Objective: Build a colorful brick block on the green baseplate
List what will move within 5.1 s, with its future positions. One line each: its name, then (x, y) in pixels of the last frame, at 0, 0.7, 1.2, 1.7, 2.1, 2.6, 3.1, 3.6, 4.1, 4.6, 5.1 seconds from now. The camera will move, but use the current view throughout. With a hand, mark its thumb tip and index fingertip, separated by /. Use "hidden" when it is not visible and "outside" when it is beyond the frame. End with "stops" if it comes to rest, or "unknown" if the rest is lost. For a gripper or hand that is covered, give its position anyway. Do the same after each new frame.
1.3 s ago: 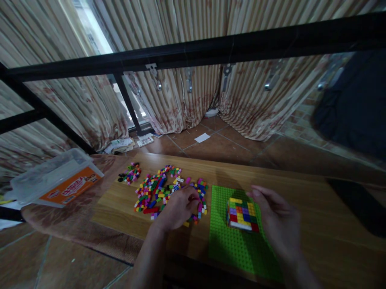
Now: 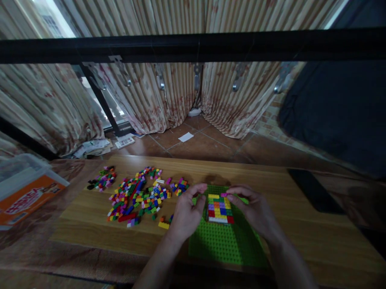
magenta brick: (224, 195) (222, 197) (221, 200) (223, 197) (222, 197) (221, 197) (221, 199) (223, 198) (212, 201) (211, 204) (211, 205)
left hand: (203, 196)/(207, 187) (209, 199)/(215, 190) (213, 203)/(227, 196) (213, 202)/(228, 196) (214, 202)/(228, 196) (214, 201)/(225, 194) (212, 201)/(223, 194) (210, 202)/(217, 190) (203, 194)/(207, 188) (212, 201)/(210, 194) (213, 199)/(211, 192)
right hand: (228, 195)/(226, 194) (226, 197)/(223, 197) (226, 195)/(222, 197) (226, 193)/(221, 198) (226, 193)/(221, 196) (223, 199)/(223, 199) (221, 204)/(223, 202) (222, 204)/(221, 198) (213, 208)/(210, 198) (213, 209)/(210, 197) (212, 210)/(210, 193)

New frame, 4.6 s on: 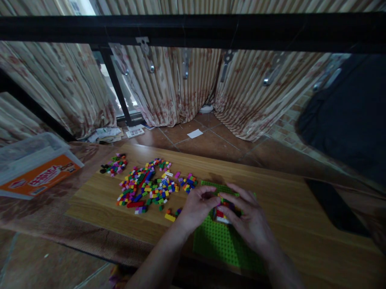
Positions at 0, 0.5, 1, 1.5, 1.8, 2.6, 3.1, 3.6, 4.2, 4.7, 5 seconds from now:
magenta brick: hidden hidden hidden hidden hidden hidden hidden hidden hidden (218, 194) (207, 193)
orange brick: hidden hidden hidden hidden hidden hidden hidden hidden hidden (226, 197) (234, 196)
left hand: (222, 200)/(220, 192) (223, 199)/(221, 191) (224, 198)/(223, 192) (223, 198)/(223, 193) (222, 198)/(223, 193) (223, 199)/(225, 195) (181, 176)/(187, 172) (188, 184)/(196, 178) (188, 181)/(193, 182) (219, 198)/(225, 182) (208, 192)/(211, 182)
right hand: (222, 208)/(220, 196) (221, 209)/(220, 192) (226, 206)/(220, 191) (224, 203)/(219, 191) (224, 201)/(218, 191) (224, 200)/(217, 192) (238, 194)/(230, 189) (234, 196)/(228, 192) (235, 195)/(229, 190) (223, 201)/(218, 201) (226, 202)/(221, 200)

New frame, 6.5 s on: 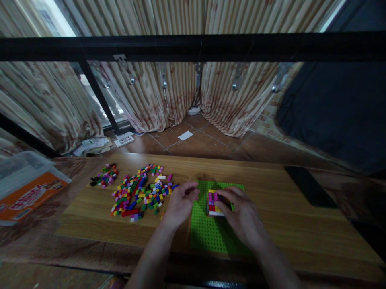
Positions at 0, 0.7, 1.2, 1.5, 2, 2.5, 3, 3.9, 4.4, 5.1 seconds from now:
magenta brick: hidden hidden hidden hidden hidden hidden hidden (206, 191) (225, 186) (221, 192)
left hand: (199, 191)/(200, 187) (215, 196)/(211, 186) (213, 197)/(211, 187) (214, 197)/(211, 186) (171, 190)/(176, 186) (171, 182)/(175, 182) (164, 180)/(166, 177) (209, 191)/(207, 183) (207, 186)/(208, 180) (219, 189)/(221, 185)
right hand: (217, 201)/(214, 194) (215, 199)/(212, 191) (216, 201)/(214, 191) (221, 196)/(220, 188) (230, 188)/(227, 186) (230, 187)/(226, 185) (228, 189)/(225, 187) (225, 191)/(219, 183) (228, 189)/(225, 187) (226, 195)/(222, 191)

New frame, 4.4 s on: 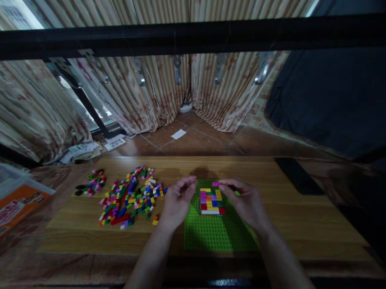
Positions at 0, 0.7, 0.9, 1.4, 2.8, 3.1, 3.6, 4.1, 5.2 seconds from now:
magenta brick: (216, 184) (214, 190) (215, 190) (212, 193) (210, 192) stops
left hand: (198, 185)/(199, 179) (210, 187)/(213, 183) (214, 188)/(214, 183) (204, 181)/(208, 181) (208, 190)/(210, 185) (204, 187)/(207, 182) (165, 197)/(173, 195) (163, 195)/(172, 190) (185, 178)/(185, 177)
right hand: (219, 187)/(216, 185) (218, 193)/(214, 189) (218, 192)/(214, 189) (216, 193)/(213, 191) (212, 194)/(210, 193) (212, 191)/(210, 191) (221, 185)/(219, 187) (219, 186)/(217, 188) (223, 183)/(219, 182)

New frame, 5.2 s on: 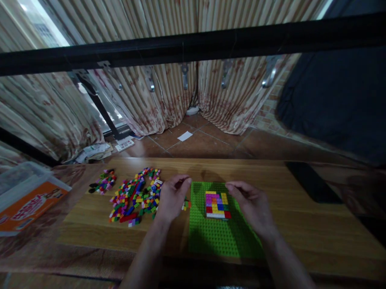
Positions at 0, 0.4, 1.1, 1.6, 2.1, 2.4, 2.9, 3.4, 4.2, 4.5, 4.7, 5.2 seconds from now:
left hand: (190, 180)/(191, 179) (216, 191)/(216, 190) (216, 194)/(221, 189) (212, 187)/(217, 184) (219, 189)/(220, 186) (218, 190)/(220, 187) (218, 190)/(221, 187) (179, 177)/(178, 174) (179, 199)/(181, 197) (176, 196)/(181, 188) (181, 192)/(183, 181) (193, 197)/(195, 184)
right hand: (229, 186)/(225, 186) (219, 194)/(215, 188) (223, 191)/(220, 189) (224, 193)/(221, 194) (223, 193)/(219, 193) (223, 194)/(218, 193) (225, 191)/(220, 191) (242, 180)/(237, 182) (233, 183)/(230, 185) (233, 182)/(230, 184) (228, 184)/(224, 182) (194, 197)/(187, 191)

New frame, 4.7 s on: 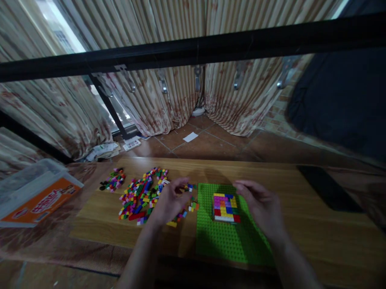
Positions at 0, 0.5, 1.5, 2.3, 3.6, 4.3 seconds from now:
blue brick: hidden (202, 196) (242, 186) (241, 195) (235, 198) (233, 197)
left hand: (189, 193)/(191, 182) (202, 198)/(204, 185) (195, 183)/(195, 188) (182, 190)/(182, 195) (182, 194)/(183, 197) (188, 193)/(190, 195)
right hand: (238, 186)/(234, 184) (204, 198)/(196, 192) (243, 183)/(242, 179) (239, 199)/(235, 192) (237, 203)/(232, 194) (241, 191)/(237, 186)

